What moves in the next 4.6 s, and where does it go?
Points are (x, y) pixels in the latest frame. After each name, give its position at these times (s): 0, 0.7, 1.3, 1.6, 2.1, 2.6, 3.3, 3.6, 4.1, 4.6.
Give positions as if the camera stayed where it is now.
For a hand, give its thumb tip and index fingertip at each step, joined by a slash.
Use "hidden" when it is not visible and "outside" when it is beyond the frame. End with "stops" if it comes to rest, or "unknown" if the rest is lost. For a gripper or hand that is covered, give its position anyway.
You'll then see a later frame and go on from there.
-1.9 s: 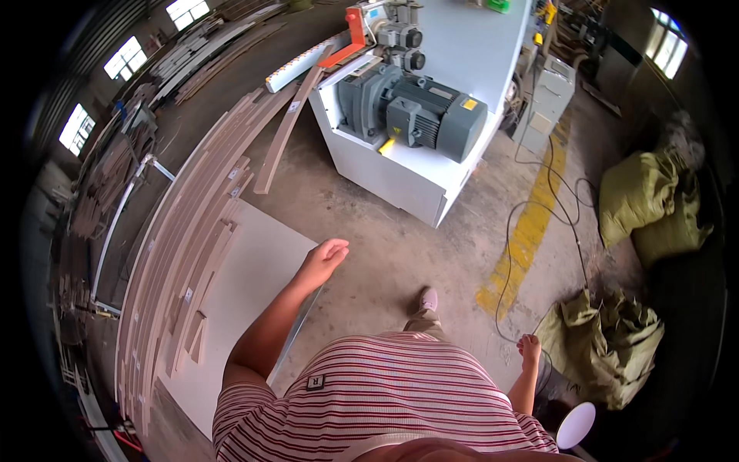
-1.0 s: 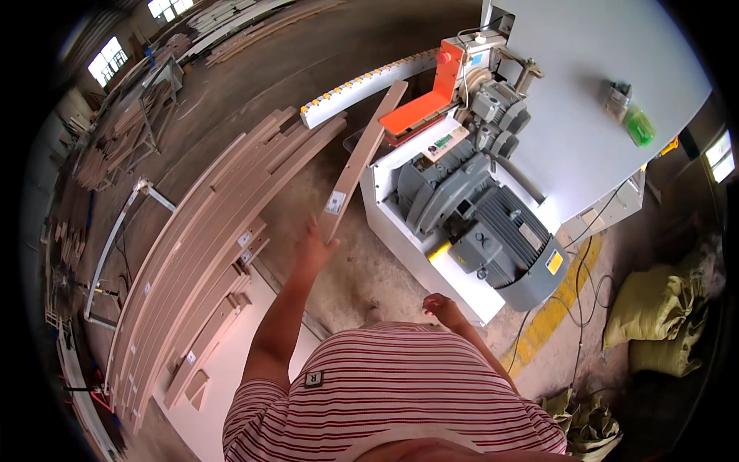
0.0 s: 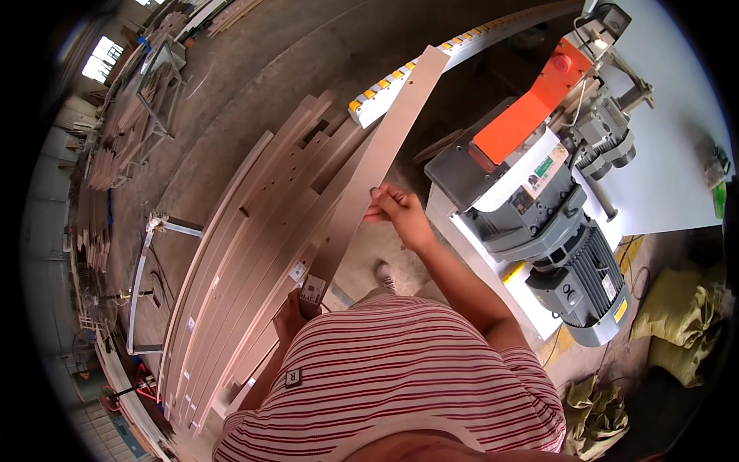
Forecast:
short brown labeled plank: (375, 165) (325, 252) (229, 286) (223, 280) (213, 270) stops
left hand: (320, 311)/(298, 288) (301, 334)/(286, 313) (222, 318)/(207, 317) unknown
right hand: (376, 190)/(371, 200) (344, 270)/(341, 271) (376, 301)/(377, 302) (362, 305)/(364, 306) (398, 308)/(400, 307) (404, 304)/(407, 301) (411, 309)/(418, 296) (384, 332)/(382, 327) (389, 369)/(386, 368) (387, 368)/(390, 365)

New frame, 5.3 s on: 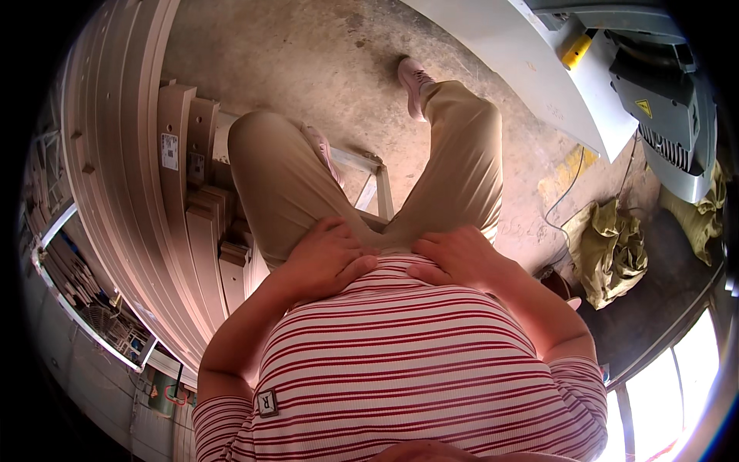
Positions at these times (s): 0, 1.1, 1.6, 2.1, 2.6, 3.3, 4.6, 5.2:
left hand: (373, 261)/(373, 255) (322, 281)/(323, 267) (245, 215)/(239, 213) (278, 200)/(271, 190) (306, 316)/(319, 297) (318, 282)/(308, 253) (302, 291)/(293, 280) (301, 243)/(332, 248)
right hand: (413, 270)/(423, 255) (421, 254)/(415, 244) (389, 151)/(394, 143) (404, 156)/(396, 149) (420, 314)/(401, 294) (394, 296)/(375, 294) (439, 229)/(442, 225) (413, 200)/(405, 180)

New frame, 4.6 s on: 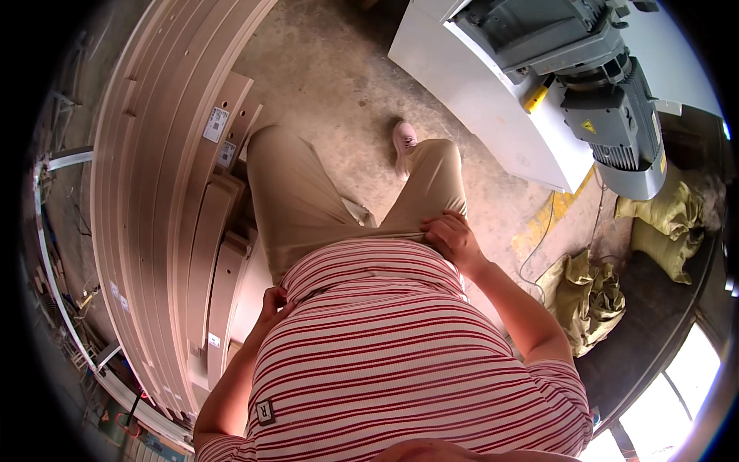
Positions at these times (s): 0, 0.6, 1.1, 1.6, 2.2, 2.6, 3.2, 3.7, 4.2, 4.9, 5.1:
long brown labeled plank: hidden hidden hidden outside outside outside outside (377, 25) (336, 56) (322, 79) (287, 112)
left hand: (292, 301)/(284, 291) (307, 239)/(331, 254) (301, 229)/(323, 237) (300, 236)/(320, 239) (297, 239)/(315, 241) (293, 238)/(296, 229) (336, 144)/(304, 76) (263, 196)/(227, 133) (220, 279)/(183, 241) (237, 252)/(191, 218) (236, 255)/(190, 220)
right hand: (428, 237)/(431, 235) (406, 216)/(400, 200) (379, 182)/(380, 178) (439, 48)/(432, 52) outside outside/(440, 4) (369, 69)/(350, 76) (394, 141)/(401, 140) outside (387, 32)/(361, 47) (418, 13)/(393, 26)

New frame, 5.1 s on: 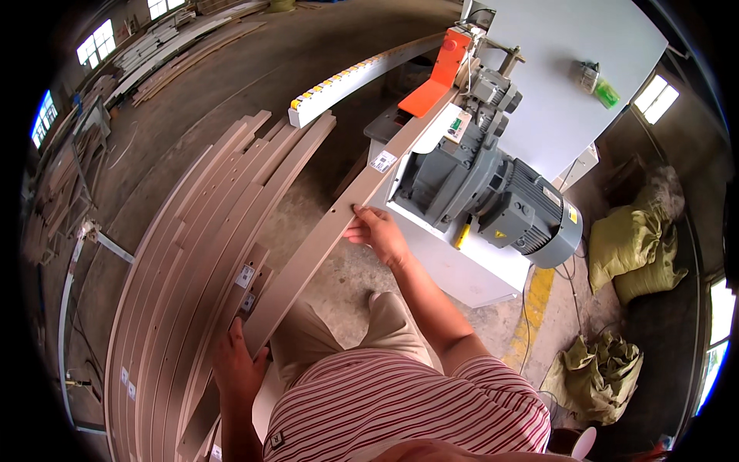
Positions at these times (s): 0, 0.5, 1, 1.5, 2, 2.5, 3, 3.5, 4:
long brown labeled plank: (306, 256) (278, 268) (177, 346) (147, 361) stops
left hand: (262, 353)/(236, 319) (226, 380)/(208, 350) (187, 363)/(157, 352) (162, 362)/(145, 357) (157, 361)/(141, 366) (153, 369)/(140, 370) stops
right hand: (359, 205)/(349, 215) (361, 185)/(351, 197) (238, 277)/(235, 282) (386, 292)/(389, 288) (388, 314)/(391, 293) (376, 318)/(381, 297) (372, 317)/(379, 298) unknown

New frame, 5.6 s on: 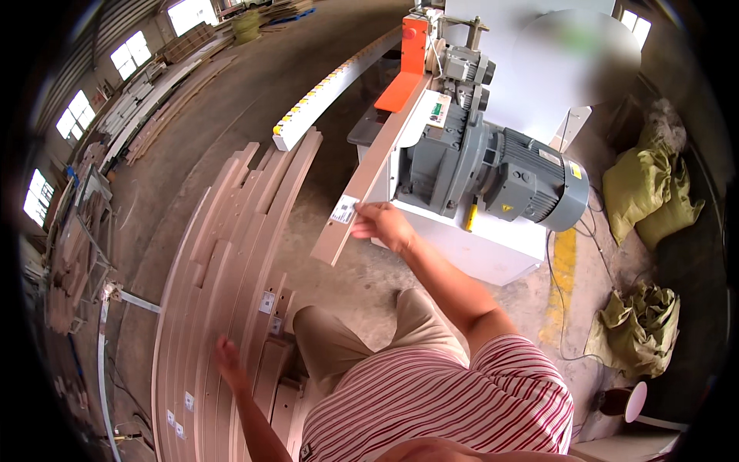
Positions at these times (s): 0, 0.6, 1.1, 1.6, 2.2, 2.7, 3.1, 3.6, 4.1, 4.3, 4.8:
long brown labeled plank: (372, 167) (353, 201) (335, 241) (306, 288) (218, 373) (210, 406) (210, 409) (207, 394) stops
left hand: (225, 350)/(218, 345) (323, 313)/(294, 275) (292, 378)/(263, 343) (294, 374)/(258, 339) (221, 428)/(194, 427) (206, 396)/(195, 404) (201, 385)/(188, 392) (196, 369)/(180, 372) (191, 370)/(175, 369) stops
right hand: (360, 203)/(353, 213) (330, 260)/(330, 272) (358, 204)/(351, 215) (311, 281)/(310, 287) (269, 271)/(262, 275) (398, 283)/(399, 277) (419, 302)/(420, 291) (416, 312)/(412, 295) (409, 320)/(409, 302) stops

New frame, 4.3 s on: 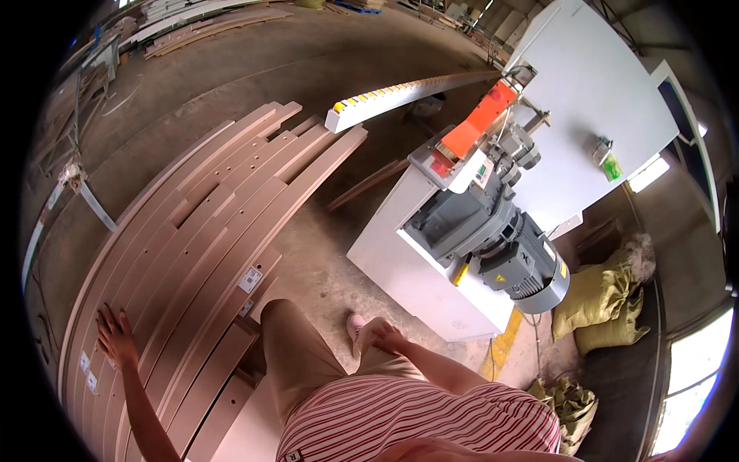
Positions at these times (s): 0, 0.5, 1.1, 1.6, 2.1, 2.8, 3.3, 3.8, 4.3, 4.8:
brown labeled plank: hidden hidden hidden hidden hidden (456, 168) (437, 191) (418, 216) (324, 293) (212, 314)
right hand: (371, 344)/(373, 329) (371, 345)/(372, 329) (365, 346)/(364, 328) (362, 345)/(363, 328) (364, 344)/(364, 328) (443, 189)/(435, 191) (406, 223)/(402, 232) (370, 273)/(366, 275) (397, 228)/(386, 228) (283, 267)/(274, 272)

